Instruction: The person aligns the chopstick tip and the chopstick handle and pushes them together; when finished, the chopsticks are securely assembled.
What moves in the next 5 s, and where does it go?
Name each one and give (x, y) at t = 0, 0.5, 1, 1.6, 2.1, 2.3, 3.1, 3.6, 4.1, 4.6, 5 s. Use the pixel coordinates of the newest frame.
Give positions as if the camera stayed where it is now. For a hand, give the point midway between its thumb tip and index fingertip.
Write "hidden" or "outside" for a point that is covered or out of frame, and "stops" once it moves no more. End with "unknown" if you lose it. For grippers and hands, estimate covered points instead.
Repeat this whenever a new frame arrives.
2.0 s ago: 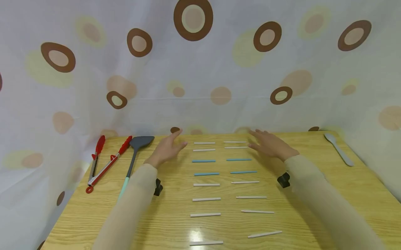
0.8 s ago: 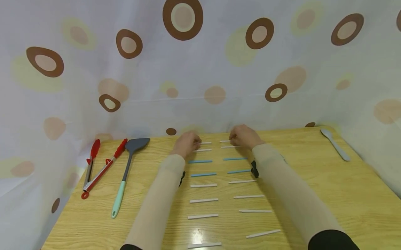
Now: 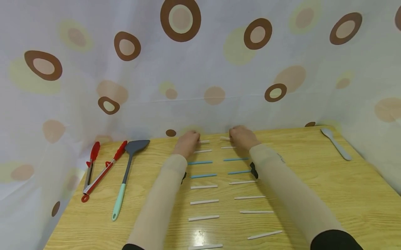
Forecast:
white chopstick handle: (202, 142) (195, 133) (201, 139) (203, 136) (205, 141) (205, 141) (203, 143) (189, 151) (160, 168) (149, 177) (147, 178)
white chopstick tip: (229, 139) (233, 131) (227, 136) (225, 137) (223, 140) (223, 140) (220, 142) (206, 137) (165, 146) (154, 155) (151, 159)
left hand: (204, 142) (199, 134) (206, 140) (207, 138) (210, 142) (210, 142) (208, 144) (192, 157) (166, 169) (157, 173) (155, 174)
right hand: (235, 138) (238, 131) (234, 138) (232, 139) (231, 140) (231, 141) (227, 143) (225, 138) (235, 143) (238, 148) (238, 148)

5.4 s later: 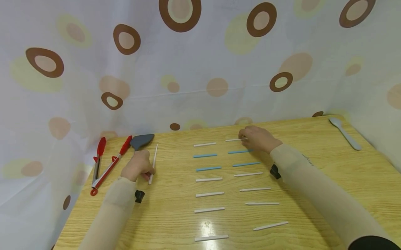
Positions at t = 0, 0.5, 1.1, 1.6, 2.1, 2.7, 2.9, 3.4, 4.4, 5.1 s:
white chopstick handle: (205, 144) (205, 144) (205, 144) (206, 143) (199, 132) (201, 128) (201, 129) (203, 130) (202, 136) (198, 136)
white chopstick tip: (237, 140) (237, 140) (237, 140) (235, 139) (237, 127) (235, 124) (234, 124) (234, 126) (229, 130) (226, 130)
left hand: (160, 170) (179, 153) (208, 145) (208, 145) (201, 133) (202, 129) (202, 131) (204, 132) (205, 138) (204, 137)
right hand: (243, 141) (243, 140) (241, 140) (242, 139) (242, 129) (238, 128) (236, 129) (234, 131) (232, 135) (228, 135)

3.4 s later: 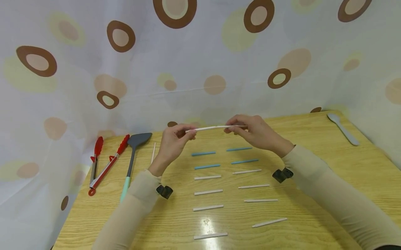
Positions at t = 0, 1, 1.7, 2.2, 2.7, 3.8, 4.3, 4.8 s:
white chopstick handle: (200, 129) (199, 135) (195, 135) (198, 141) (199, 146) (175, 160) (166, 171) (158, 173)
white chopstick tip: (230, 126) (226, 131) (223, 132) (224, 134) (220, 135) (179, 138) (168, 149) (160, 152)
left hand: (202, 130) (203, 136) (202, 136) (203, 143) (204, 150) (180, 162) (173, 170) (167, 167)
right hand: (232, 129) (229, 133) (226, 134) (226, 136) (219, 139) (234, 142) (240, 145) (240, 149)

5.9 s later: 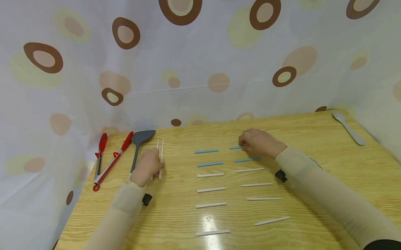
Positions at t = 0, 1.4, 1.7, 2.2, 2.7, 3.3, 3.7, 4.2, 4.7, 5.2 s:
white chopstick handle: (161, 167) (161, 158) stops
blue chopstick handle: (206, 151) (207, 151) (206, 147) (201, 137) (203, 135) (204, 136) (204, 138) (205, 137) (203, 137) (201, 138)
blue chopstick tip: (239, 148) (238, 144) (239, 142) (239, 132) (236, 131) (234, 133) (234, 134) (236, 131) (234, 132) (231, 133)
left hand: (169, 163) (210, 151) (208, 147) (206, 137) (208, 136) (209, 136) stops
right hand: (244, 148) (245, 143) (245, 141) (241, 134) (237, 133) (235, 135) (234, 135) (235, 134) (232, 133) (230, 135)

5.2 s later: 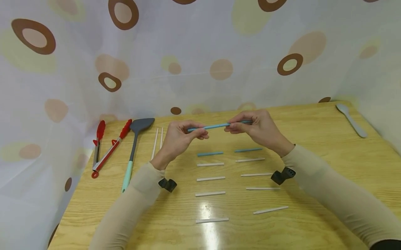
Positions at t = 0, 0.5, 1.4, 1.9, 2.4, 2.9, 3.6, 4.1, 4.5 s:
blue chopstick handle: (203, 128) (203, 128) (211, 135) (208, 136) (189, 143) (175, 151) (171, 154) stops
blue chopstick tip: (234, 124) (234, 123) (232, 124) (228, 122) (197, 121) (179, 129) (173, 135) (170, 136) (170, 135)
left hand: (210, 129) (210, 129) (214, 138) (211, 141) (195, 143) (179, 150) (177, 151) (176, 150) (179, 149)
right hand: (233, 126) (233, 124) (231, 126) (231, 123) (237, 132) (242, 143) (244, 147) stops

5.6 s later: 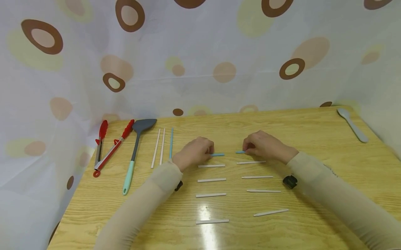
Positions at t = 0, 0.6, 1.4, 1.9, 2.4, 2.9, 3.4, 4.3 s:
blue chopstick handle: (212, 155) (212, 155) (208, 132) (208, 130) (210, 132) (210, 131) (211, 130) (212, 138)
blue chopstick tip: (245, 151) (245, 151) (247, 131) (243, 128) (241, 129) (242, 125) (240, 127) (237, 129)
left hand: (216, 155) (215, 153) (215, 132) (215, 130) (216, 132) (217, 131) (218, 132) (217, 140)
right hand: (248, 152) (249, 150) (245, 135) (242, 129) (240, 131) (239, 127) (237, 128) (234, 131)

